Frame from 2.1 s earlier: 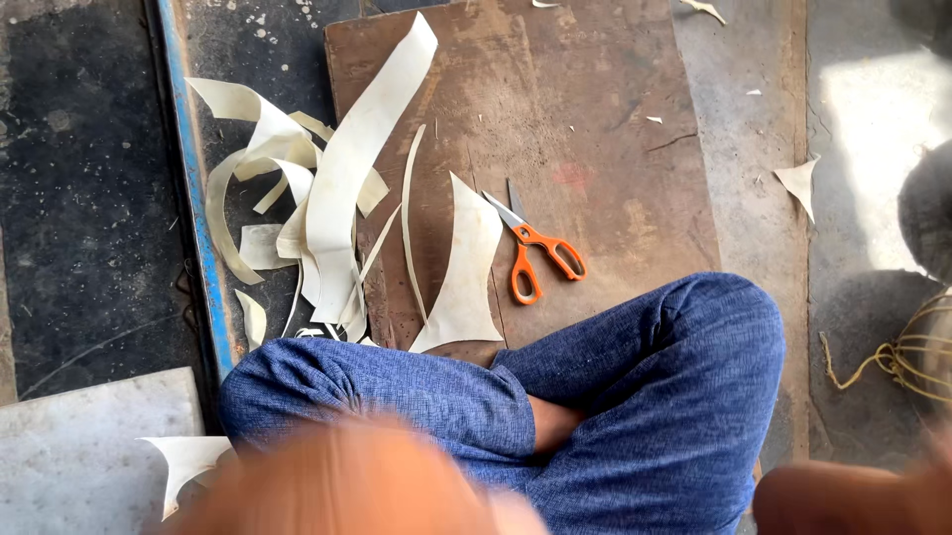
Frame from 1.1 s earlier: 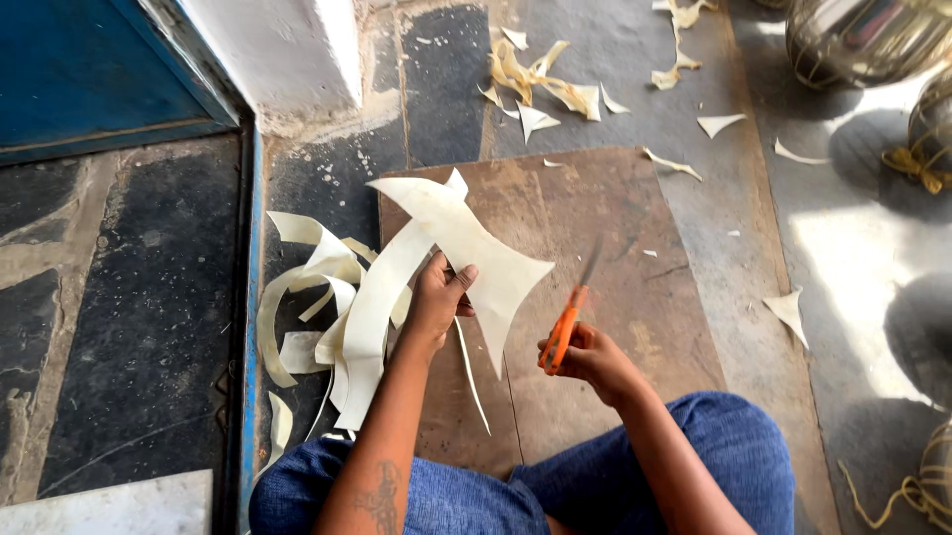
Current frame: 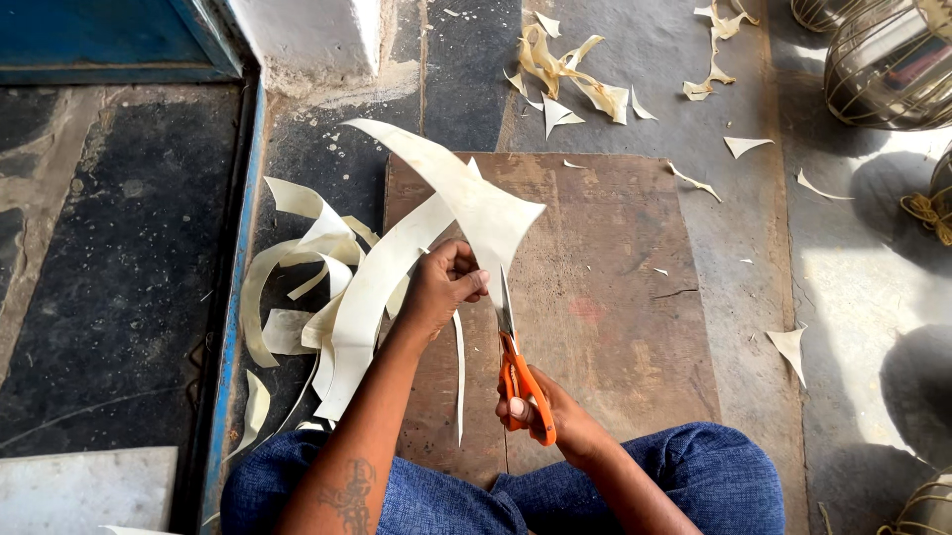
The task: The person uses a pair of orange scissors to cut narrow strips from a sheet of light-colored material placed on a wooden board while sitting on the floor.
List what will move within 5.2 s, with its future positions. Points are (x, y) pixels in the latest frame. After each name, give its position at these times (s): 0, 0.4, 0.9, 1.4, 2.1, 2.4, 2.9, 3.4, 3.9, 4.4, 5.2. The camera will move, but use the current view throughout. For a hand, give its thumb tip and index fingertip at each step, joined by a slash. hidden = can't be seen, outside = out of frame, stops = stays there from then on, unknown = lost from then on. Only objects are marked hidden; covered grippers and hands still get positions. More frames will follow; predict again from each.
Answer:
pointed cream sheet piece: (476, 205) (472, 188) (477, 201) (469, 192) (478, 213) (478, 219) (494, 223) (499, 230) (502, 239) (507, 251) (518, 272)
left hand: (487, 271)/(482, 261) (487, 266)/(481, 261) (492, 274)/(487, 268) (488, 269)/(482, 263) (499, 281)/(492, 277) (494, 270)/(492, 275) (496, 267)/(494, 276) (497, 269)/(494, 279) (491, 266)/(490, 277) (494, 267)/(492, 278) (495, 277)/(493, 287)
right hand: (507, 404)/(499, 386) (507, 406)/(501, 387) (505, 402)/(508, 391) (508, 395)/(510, 391) (512, 401)/(515, 393) (510, 406)/(515, 395) (507, 400)/(517, 395) (509, 403)/(521, 397) (506, 404)/(518, 396) (507, 403)/(517, 397) (514, 392)/(510, 385)

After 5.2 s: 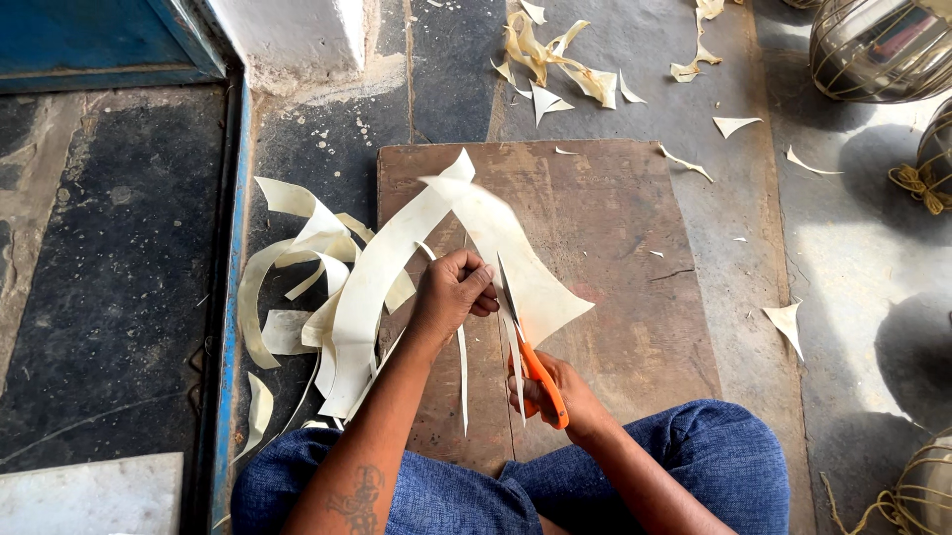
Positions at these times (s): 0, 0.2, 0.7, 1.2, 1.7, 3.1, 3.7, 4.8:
orange-handled scissors: (521, 340) (521, 340) (524, 342) (523, 341) (526, 343) (534, 339) (545, 335) (597, 301)
pointed cream sheet piece: (515, 260) (510, 255) (519, 266) (521, 271) (527, 281) (537, 327) (491, 394) (491, 394)
narrow cream strip: hidden hidden hidden hidden hidden (504, 419) (464, 384) (482, 335)
left hand: (491, 267)/(489, 278) (490, 266)/(489, 277) (495, 273)/(494, 284) (498, 276)/(494, 287) (497, 273)/(493, 282) (504, 280)/(501, 291) (507, 282)/(505, 277) (473, 375)/(464, 358)
right hand: (514, 380)/(510, 374) (514, 378)/(508, 371) (518, 389)/(522, 386) (515, 390)/(518, 383) (517, 389)/(517, 380) (524, 375)/(526, 369) (534, 368)/(540, 362) (572, 338)/(579, 337)

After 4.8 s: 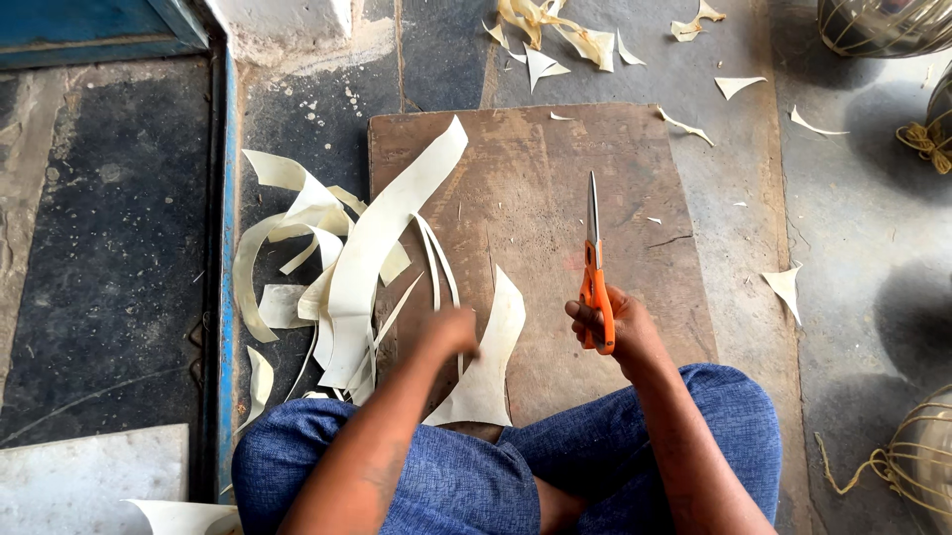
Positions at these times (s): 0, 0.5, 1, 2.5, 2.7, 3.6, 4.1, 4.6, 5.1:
orange-handled scissors: (593, 267) (570, 270) (631, 249) (508, 321) (506, 325) (512, 323) (504, 321) (487, 290) (446, 265)
pointed cream sheet piece: (488, 361) (527, 277) (493, 216) (466, 205) (452, 192) (480, 214) (488, 223) (475, 184) (435, 174)
left hand: (472, 347)/(463, 330) (511, 294)/(508, 298) (492, 282)/(492, 282) (479, 252)/(476, 256) (476, 250)/(472, 254) (479, 253)/(478, 262) (475, 246)/(473, 255) (466, 235)/(458, 233) (433, 222)/(424, 220)
right hand: (568, 306)/(576, 305) (543, 318)/(542, 304) (590, 274)/(589, 274) (492, 361)/(508, 358) (495, 369)/(510, 366) (495, 356)/(507, 356) (489, 359)/(504, 357) (586, 337)/(562, 311) (770, 244)/(798, 229)

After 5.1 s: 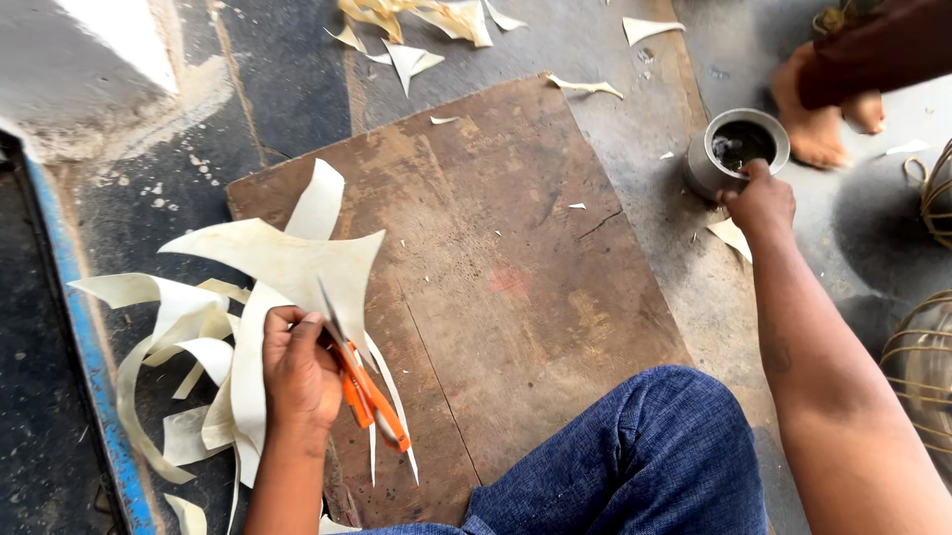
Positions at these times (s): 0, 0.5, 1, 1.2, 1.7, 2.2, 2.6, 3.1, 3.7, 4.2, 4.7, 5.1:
orange-handled scissors: (348, 361) (349, 366) (365, 384) (378, 383) (389, 380) (425, 407) (444, 414) (461, 410) (408, 405) (436, 414) (440, 423) (458, 422)
pointed cream sheet piece: (297, 265) (291, 271) (305, 273) (321, 275) (326, 280) (385, 294) (404, 289) (402, 296) (354, 293) (383, 301) (376, 302) (403, 298)
small metal pot: (738, 155) (741, 241) (751, 323) (749, 319) (743, 346) stops
left hand: (317, 317)/(305, 318) (311, 325)/(299, 325) (328, 332)/(315, 334) (339, 330)/(326, 334) (351, 331)/(343, 336) (388, 344)/(385, 348) (412, 347)/(403, 355) (418, 350)/(412, 357) (368, 343)/(356, 346) (395, 350)/(384, 352) (393, 353)/(385, 356) (419, 357)/(408, 361)
right hand: (719, 197)/(745, 174) (733, 285)/(757, 270) (747, 368)/(762, 351) (752, 380)/(762, 338) (662, 493)/(655, 444) (437, 490)/(428, 435) (449, 489)/(437, 440) (453, 464)/(467, 454) (479, 422)/(504, 410) (468, 443)/(456, 422) (437, 494)/(434, 411) (453, 497)/(442, 436)

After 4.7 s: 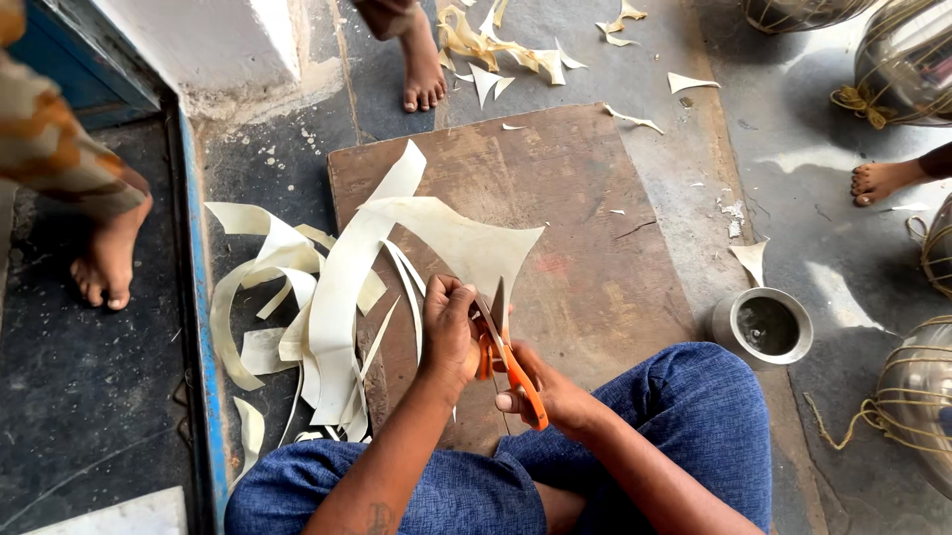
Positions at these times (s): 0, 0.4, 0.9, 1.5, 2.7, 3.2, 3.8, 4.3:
orange-handled scissors: (501, 352) (515, 357) (523, 340) (524, 344) (544, 345) (526, 349) stops
pointed cream sheet piece: (464, 242) (487, 241) (498, 247) (499, 235) (520, 250) (505, 259) (504, 270) (513, 276)
left hand: (471, 286)/(462, 290) (492, 293)/(482, 295) (501, 300)/(495, 307) (497, 290)/(493, 298) (505, 278)/(504, 288) (488, 280)/(486, 292) (482, 281)/(479, 291) (496, 292)/(492, 302)
right hand: (497, 402)/(490, 352) (507, 413)/(496, 372) (514, 379)/(511, 377) (507, 384)/(519, 381) (529, 383)/(530, 375) (511, 389)/(512, 378) (508, 393)/(513, 384) (517, 393)/(513, 383)

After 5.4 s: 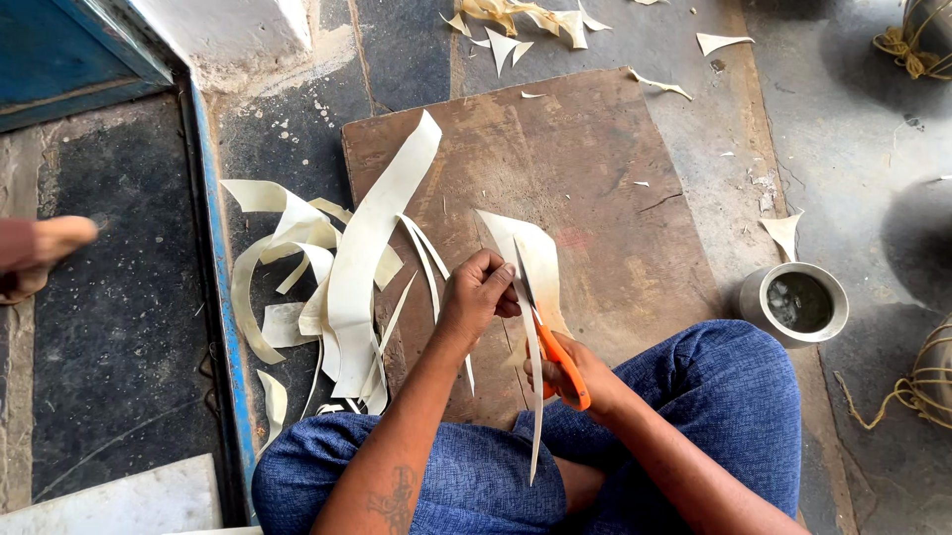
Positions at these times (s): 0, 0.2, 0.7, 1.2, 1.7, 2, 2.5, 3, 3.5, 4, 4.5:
orange-handled scissors: (541, 330) (538, 330) (536, 336) (534, 333) (569, 295) (578, 290) (583, 284) (555, 325) (514, 342) stops
pointed cream sheet piece: (537, 282) (533, 282) (535, 300) (528, 324) (501, 354) (511, 355) (545, 308) (455, 218) (436, 209) (430, 204) (427, 205)
narrow cream strip: (535, 372) (527, 360) (522, 358) (523, 363) (467, 290) (477, 294) stops
left hand: (510, 265)/(509, 280) (503, 262)/(502, 277) (501, 266)/(498, 280) (500, 270)/(500, 284) (418, 235)/(394, 231) (500, 369)/(484, 362) (529, 333)/(525, 334) (479, 267)/(472, 271) (472, 257)/(464, 265) stops
right hand: (527, 366)/(529, 361) (535, 378)/(533, 367) (531, 377)/(536, 371) (527, 371)/(535, 368) (551, 331)/(555, 327) (557, 328)/(562, 324) (562, 332)/(564, 322) (544, 358)/(547, 352) (507, 385)/(519, 383) (510, 383)/(529, 383) (516, 389)/(529, 388)

